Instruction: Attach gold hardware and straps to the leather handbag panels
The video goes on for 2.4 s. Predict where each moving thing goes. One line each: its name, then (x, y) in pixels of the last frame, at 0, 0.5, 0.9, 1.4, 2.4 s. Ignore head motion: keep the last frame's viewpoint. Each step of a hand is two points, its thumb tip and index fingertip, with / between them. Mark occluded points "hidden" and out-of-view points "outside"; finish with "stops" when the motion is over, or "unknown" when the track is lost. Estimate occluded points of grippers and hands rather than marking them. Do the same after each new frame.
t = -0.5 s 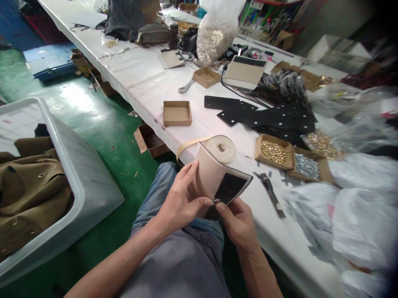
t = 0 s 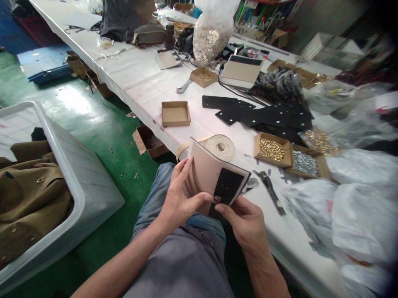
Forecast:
brown leather handbag panel with beige lining and handle: (215, 180) (223, 197) (223, 193) (224, 190) (232, 195)
left hand: (213, 195)/(194, 157) (226, 218)/(215, 175) (217, 210)/(208, 172) (221, 208)/(208, 167) (227, 218)/(216, 174)
right hand: (216, 205)/(216, 197) (222, 220)/(221, 212) (223, 213)/(221, 206) (221, 214)/(223, 207) (233, 216)/(232, 209)

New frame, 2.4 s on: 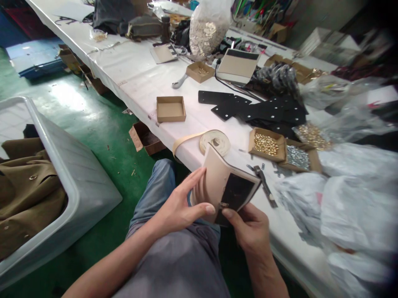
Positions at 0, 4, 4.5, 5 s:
brown leather handbag panel with beige lining and handle: (223, 187) (203, 213) (203, 217) (211, 218)
left hand: (216, 209)/(207, 167) (168, 204)/(171, 206) (175, 206)/(178, 203) (172, 216)/(182, 207)
right hand: (224, 208)/(224, 201) (245, 208)/(257, 211) (240, 234)/(240, 231) (238, 230)/(257, 207)

